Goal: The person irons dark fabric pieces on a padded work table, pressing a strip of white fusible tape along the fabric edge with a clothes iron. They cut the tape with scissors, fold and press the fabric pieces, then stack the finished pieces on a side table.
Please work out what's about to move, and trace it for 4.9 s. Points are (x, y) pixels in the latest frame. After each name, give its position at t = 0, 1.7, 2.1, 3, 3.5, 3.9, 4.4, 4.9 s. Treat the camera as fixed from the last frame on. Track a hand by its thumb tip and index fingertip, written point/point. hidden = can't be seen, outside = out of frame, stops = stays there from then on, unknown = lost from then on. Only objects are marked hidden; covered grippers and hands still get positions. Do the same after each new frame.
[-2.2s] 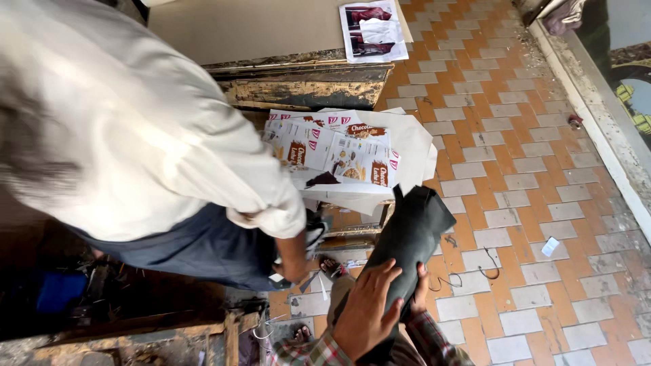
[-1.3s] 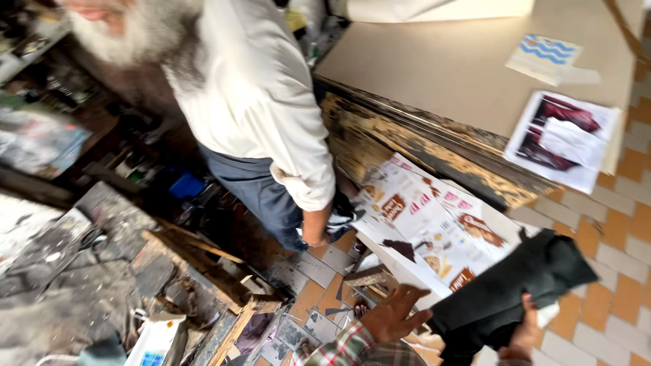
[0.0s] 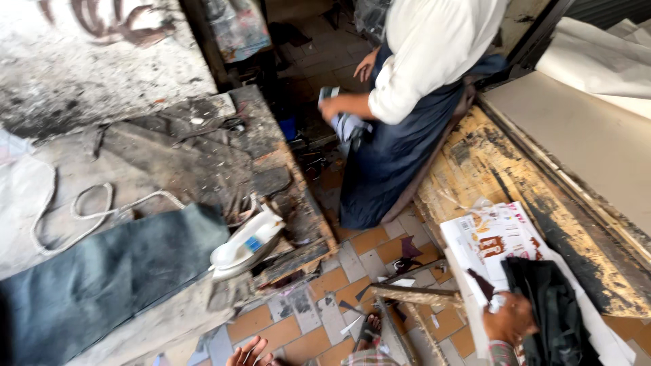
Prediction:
dark fabric panel: (112, 277) (149, 271) (64, 220) (95, 247) (83, 254) (78, 252) (7, 87) (119, 146)
dark fabric panel: hidden hidden hidden (42, 189) (9, 239) stops
left hand: (241, 333)/(264, 322) (83, 318)/(86, 314) outside (148, 337)/(137, 317) (164, 324)/(152, 298) (151, 327)/(133, 307) (164, 322)/(147, 299) (162, 300)/(141, 272)
right hand: (483, 297)/(501, 287) (240, 222)/(242, 208) (191, 237)/(208, 228) (172, 302)/(180, 296) (176, 301)/(174, 284) (143, 263)/(145, 265) (144, 72)/(142, 66) (225, 299)/(227, 288)

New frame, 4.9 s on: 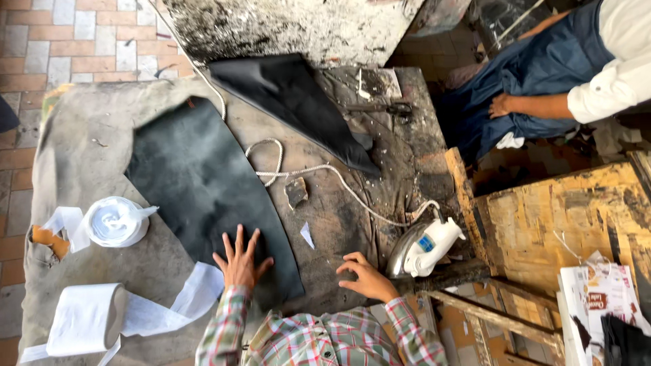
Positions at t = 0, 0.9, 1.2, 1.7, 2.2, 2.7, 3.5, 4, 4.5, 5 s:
white fusible tape strip: (191, 300) (191, 300) (191, 300) (191, 300) (191, 300) (179, 300) (190, 310) (204, 300) (223, 292) (221, 292)
small scorched pad: (296, 192) (296, 193) (313, 195) (325, 193) stops
left hand: (273, 262)/(257, 230) (269, 309)/(254, 273) (267, 307)/(253, 269) (259, 302)/(244, 269) (261, 330)/(242, 316) (225, 309)/(218, 288) (245, 290)/(244, 278) (247, 285)/(243, 277) (242, 299)/(229, 286) (224, 313)/(214, 315)
right hand: (340, 281)/(340, 269) (306, 216)/(302, 188) (310, 206)/(319, 167) (321, 307)/(315, 278) (309, 241)/(313, 236) (339, 303)/(337, 277) (285, 304)/(285, 268) (294, 285)/(290, 263) (287, 279)/(286, 272) (305, 255)/(305, 238)

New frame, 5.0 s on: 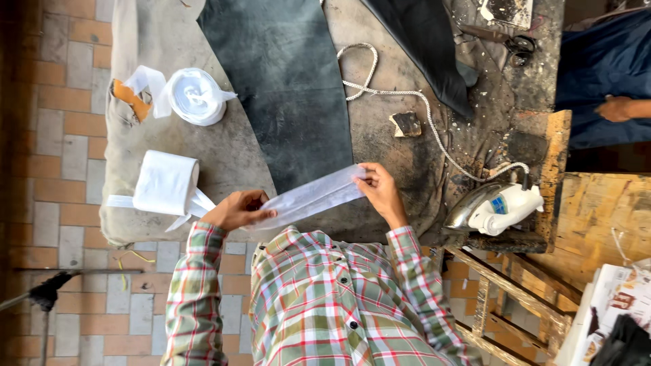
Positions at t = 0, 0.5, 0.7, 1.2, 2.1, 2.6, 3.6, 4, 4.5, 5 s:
left hand: (274, 213)/(262, 212) (277, 197)/(262, 179) (275, 199)/(261, 179) (277, 203)/(278, 192) (277, 217)/(276, 205) (275, 215)/(272, 204) (277, 211)/(276, 206) (279, 211)/(281, 195) (274, 218)/(280, 189) (281, 207)/(284, 187)
right hand: (356, 181)/(360, 166) (348, 189)/(364, 169) (349, 190)/(363, 171) (350, 190)/(355, 187) (349, 190)/(346, 177) (348, 190)/(346, 170) (352, 188)/(361, 167) (353, 189)/(359, 171) (314, 203)/(311, 185) (470, 216)/(466, 194)

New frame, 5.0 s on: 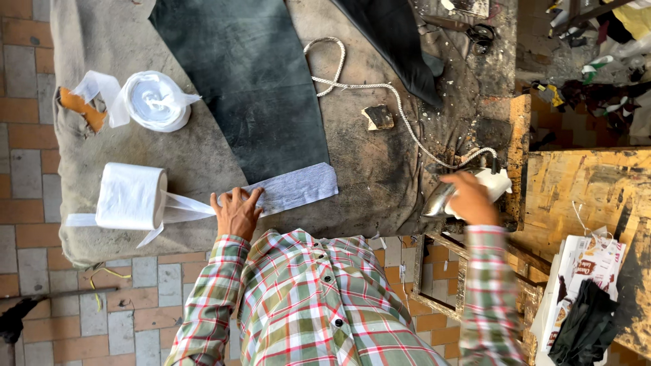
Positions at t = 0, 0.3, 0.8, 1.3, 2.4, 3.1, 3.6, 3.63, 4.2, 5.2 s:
white fusible tape strip: (290, 189) (293, 189) (286, 190) (289, 188) (275, 193) (290, 206) (294, 214) (295, 214) (284, 209) (320, 183)
white clothes iron: (473, 191) (473, 191) (473, 191) (473, 191) (321, 181) (324, 174) (327, 174) (328, 175) (320, 173) (276, 212)
left hand: (260, 208)/(262, 188) (259, 208)/(270, 184) (268, 211)/(267, 186) (262, 212)/(262, 187) (261, 206)/(256, 191) (264, 225)/(264, 199) (273, 233)/(272, 208) (273, 233)/(273, 208) (260, 227)/(259, 200) (263, 213)/(260, 192)
right hand: (446, 201)/(441, 180) (423, 200)/(423, 176) (307, 211)/(304, 175) (408, 206)/(404, 183) (321, 201)/(330, 184) (344, 206)/(353, 197) (352, 215)/(364, 202) (353, 216)/(364, 202) (341, 209)/(346, 196) (292, 210)/(312, 217)

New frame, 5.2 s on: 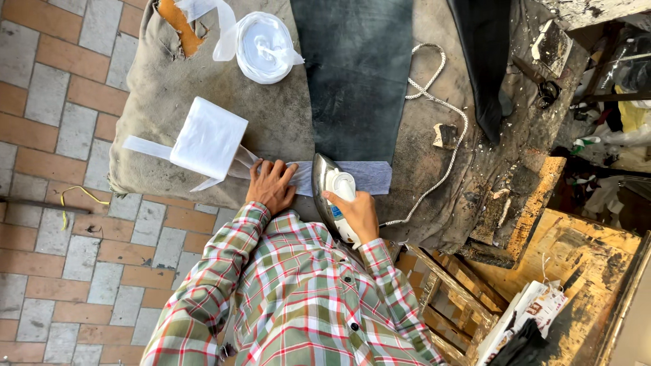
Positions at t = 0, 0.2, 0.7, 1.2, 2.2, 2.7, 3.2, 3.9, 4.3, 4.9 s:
white fusible tape strip: (356, 176) (358, 179) (360, 189) (359, 192) (333, 164) (330, 158) (315, 166) (320, 181) (308, 190) (304, 186)
white clothes iron: (336, 197) (339, 200) (337, 202) (336, 202) (324, 190) (343, 192) (360, 173) (366, 182) (373, 189) (368, 188)
left hand: (291, 187)/(295, 166) (291, 193)/(297, 176) (290, 205)/(293, 188) (292, 207)/(294, 189) (270, 169)/(273, 155) (273, 165)/(279, 149) (289, 169)/(291, 152) (298, 188)/(298, 171) (283, 198)/(284, 180) (275, 193)/(276, 176)
right hand: (327, 194)/(340, 205) (329, 201)/(339, 213) (327, 216)/(341, 228) (328, 215)/(338, 225) (298, 182)/(307, 193) (321, 188)/(342, 189) (358, 175)/(364, 163) (360, 187)/(364, 182) (365, 208)/(372, 207) (363, 204)/(367, 198)

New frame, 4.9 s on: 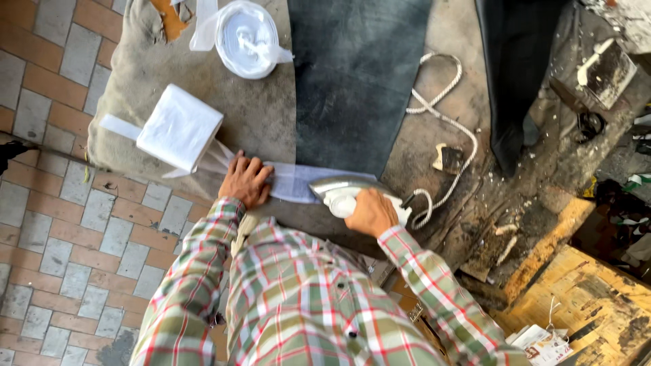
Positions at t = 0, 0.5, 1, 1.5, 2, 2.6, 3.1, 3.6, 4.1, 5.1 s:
white fusible tape strip: (297, 183) (312, 169) (309, 173) (309, 188) (298, 176) (294, 193) (285, 191) (284, 174) (280, 188) (261, 164)
white clothes iron: (356, 199) (376, 193) (345, 199) (347, 213) (350, 201) (357, 193) (354, 194) (339, 184) (328, 191) (316, 180)
left hand: (266, 185)/(269, 168) (276, 166)/(278, 150) (279, 178)/(281, 161) (279, 193)/(281, 178) (266, 174)/(268, 159) (264, 191)/(267, 176) (256, 191)/(261, 176) (260, 170)/(263, 156) (262, 187)/(264, 173) (247, 162)/(247, 154)
right hand: (351, 213)/(357, 207) (379, 208)/(387, 197) (337, 217)/(346, 212) (343, 233)/(348, 231) (353, 220)/(361, 217) (353, 208)/(357, 208) (351, 210)/(356, 208) (336, 191)/(342, 191) (304, 209)/(324, 202) (281, 181)/(302, 160)

